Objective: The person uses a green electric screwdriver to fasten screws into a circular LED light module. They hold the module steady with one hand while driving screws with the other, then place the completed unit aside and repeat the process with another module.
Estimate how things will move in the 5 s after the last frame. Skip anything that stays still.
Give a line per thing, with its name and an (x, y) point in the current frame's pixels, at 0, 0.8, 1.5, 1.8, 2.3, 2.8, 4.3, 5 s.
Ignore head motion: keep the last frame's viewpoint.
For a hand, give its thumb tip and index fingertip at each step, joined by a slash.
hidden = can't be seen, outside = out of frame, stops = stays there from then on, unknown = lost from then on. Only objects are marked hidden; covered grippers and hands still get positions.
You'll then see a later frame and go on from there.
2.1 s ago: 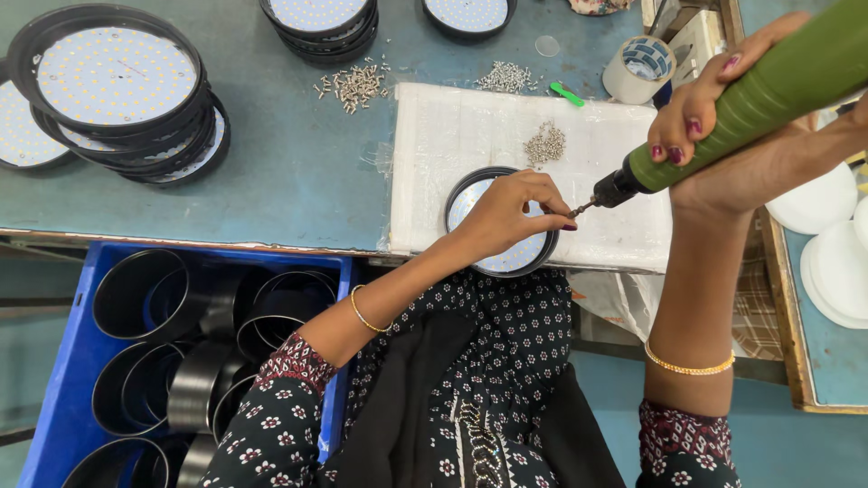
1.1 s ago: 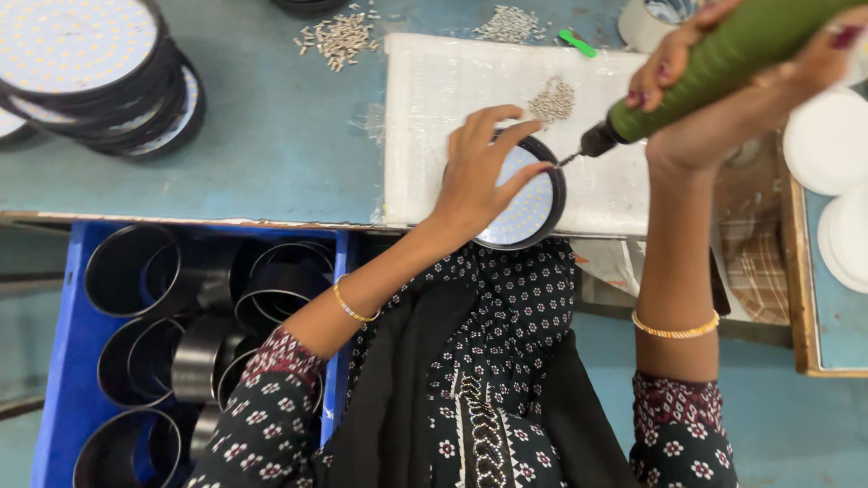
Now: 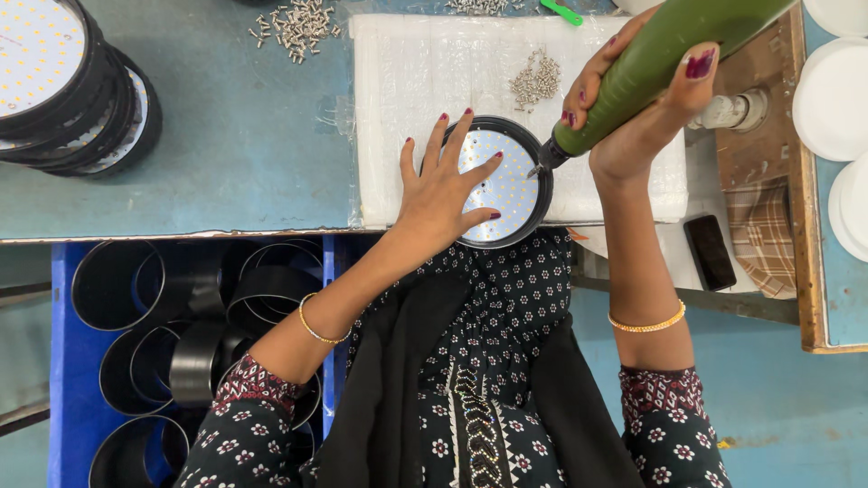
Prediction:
green electric screwdriver: (658, 61) (664, 79) (729, 62) (729, 64) (715, 78) (704, 72) (695, 119) (676, 117)
left hand: (495, 221)/(499, 163) (494, 223)/(497, 165) (507, 99)/(506, 81) (514, 96)/(511, 90) (512, 78)/(511, 63) (514, 72)/(519, 61) (526, 231)/(509, 214) (511, 225)/(512, 197)
right hand: (723, 61)/(620, 63) (689, 113)/(603, 96) (776, 111)/(650, 87) (767, 102)/(646, 88) (757, 115)/(643, 100) (752, 104)/(637, 92) (843, 148)/(667, 104) (806, 146)/(645, 103)

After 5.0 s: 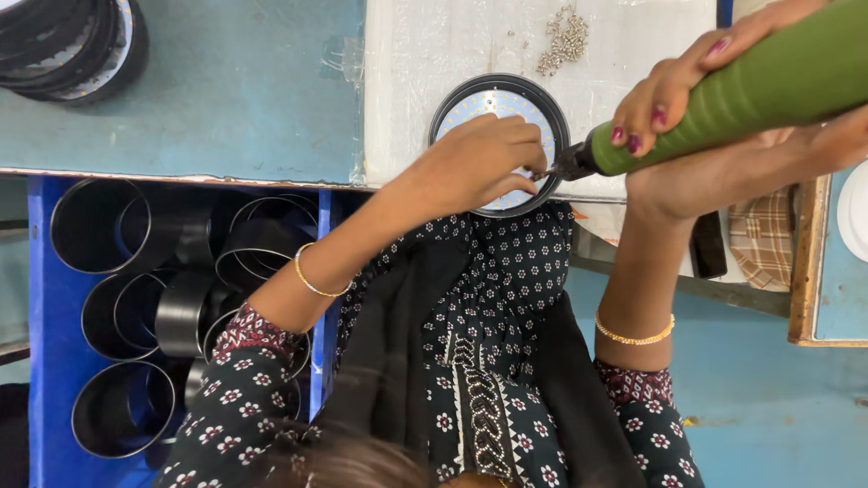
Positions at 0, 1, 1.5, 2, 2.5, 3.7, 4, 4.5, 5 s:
green electric screwdriver: (746, 95) (672, 135) (666, 158) (734, 135) (783, 79) (743, 30) outside outside outside
left hand: (534, 196)/(539, 166) (474, 195)/(510, 129) (471, 202)/(507, 136) (515, 44)/(503, 28) (518, 109)/(530, 95) (511, 144)/(503, 132) (493, 158)/(482, 95) (485, 172)/(483, 115) (486, 171)/(483, 113)
right hand: outside/(711, 76) (725, 189)/(612, 128) (669, 215)/(588, 150) (830, 189)/(685, 115) outside/(772, 40) (863, 94)/(694, 2) outside outside outside

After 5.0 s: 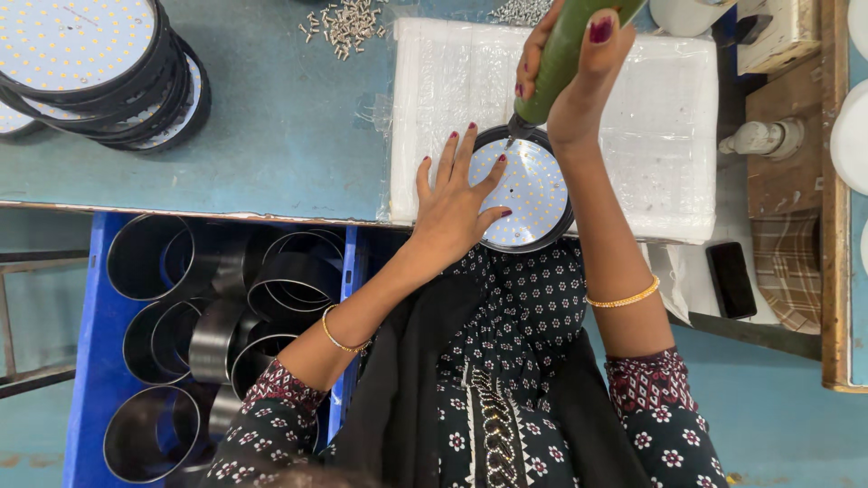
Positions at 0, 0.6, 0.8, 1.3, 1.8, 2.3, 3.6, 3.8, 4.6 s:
green electric screwdriver: (563, 57) (550, 54) (566, 55) (722, 76) (712, 64) (777, 71) (747, 67) (740, 70) (681, 118)
round LED module with black housing: (513, 188) (513, 195) (515, 197) (500, 208) stops
left hand: (507, 216)/(504, 163) (505, 221)/(500, 170) (505, 223)/(500, 170) (546, 107)/(537, 95) (531, 95)/(529, 94) (524, 199)/(526, 184) (501, 197)/(499, 169) (501, 198)/(500, 167) (529, 170)/(554, 138)
right hand: (609, 27)/(549, 34) (586, 18)/(535, 33) (629, 17)/(555, 18) outside/(712, 32) (786, 72)/(656, 49) outside/(711, 46) (832, 76)/(657, 67) (827, 82)/(651, 71) (806, 91)/(673, 57)

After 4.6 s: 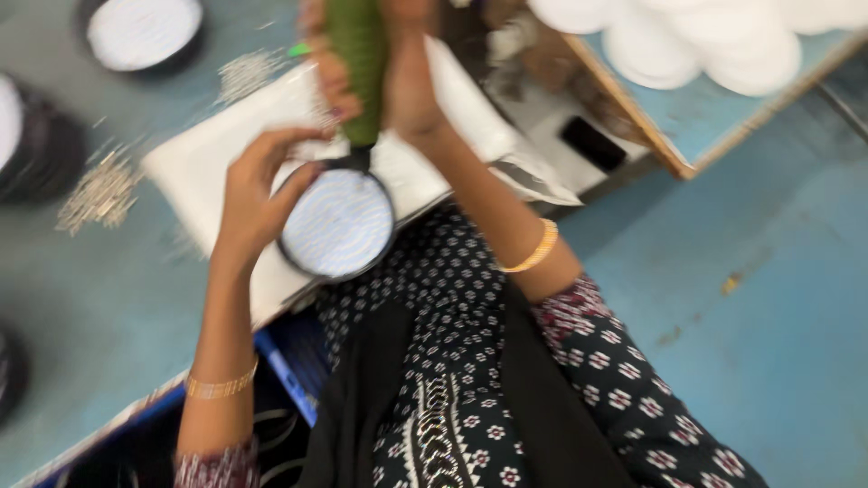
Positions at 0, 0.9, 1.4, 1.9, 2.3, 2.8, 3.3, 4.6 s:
green electric screwdriver: (357, 61) (449, 32) (438, 20) (408, 39) (416, 20) (423, 31) (448, 52) outside
round LED module with black housing: (336, 220) (341, 215) (328, 209) (333, 211) (336, 201) (334, 195) (334, 190) (337, 188)
left hand: (316, 175)/(312, 139) (313, 165)/(305, 156) (290, 245)/(275, 248) (279, 214)/(264, 205) (281, 203)/(271, 181) (282, 196)/(271, 176) (280, 191)/(271, 170) (287, 187)/(277, 165)
right hand: outside/(311, 24) outside/(433, 36) outside/(418, 33) (455, 21)/(384, 31) (476, 15)/(389, 47) (469, 44)/(396, 51) (495, 83)/(410, 74) outside/(286, 13)

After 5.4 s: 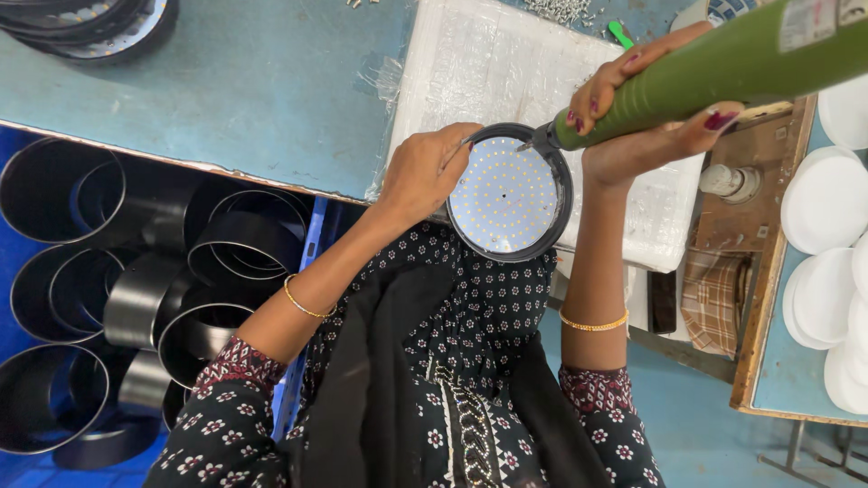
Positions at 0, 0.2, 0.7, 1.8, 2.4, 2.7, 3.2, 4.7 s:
green electric screwdriver: (698, 75) (682, 72) (694, 72) (649, 96) (613, 96) (668, 122) (692, 224) (687, 258)
left hand: (469, 147)/(480, 128) (468, 147)/(481, 128) (472, 144)/(479, 128) (485, 134)/(475, 134) (477, 130)/(469, 132) (478, 131)/(466, 133) (479, 132)/(473, 133) (485, 124)/(475, 125)
right hand: (753, 120)/(638, 75) (731, 110)/(620, 69) (748, 110)/(631, 69) (666, 142)/(565, 99) (618, 157)/(535, 102) (693, 171)/(590, 124) (712, 293)/(637, 198) (633, 219)/(663, 210)

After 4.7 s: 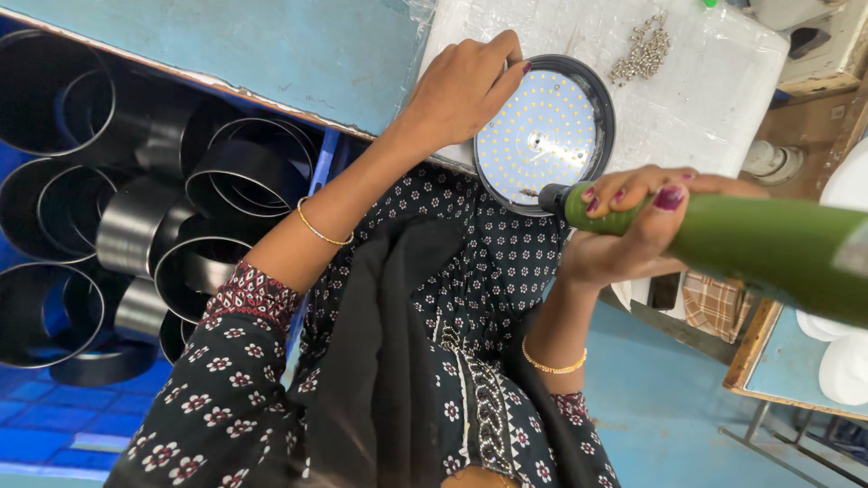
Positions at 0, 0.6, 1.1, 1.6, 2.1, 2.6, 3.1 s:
green electric screwdriver: (726, 233) (727, 230) (797, 160) outside stops
round LED module with black housing: (541, 136) (539, 136) (546, 130) outside outside outside outside
left hand: (523, 66)/(511, 65) (523, 66)/(510, 65) (512, 62)/(503, 71) outside outside outside outside
right hand: (678, 185)/(711, 179) (664, 182)/(709, 171) outside/(855, 128) (744, 170)/(763, 167) (628, 145)/(632, 139) (611, 146)/(618, 142) (603, 144)/(609, 140)

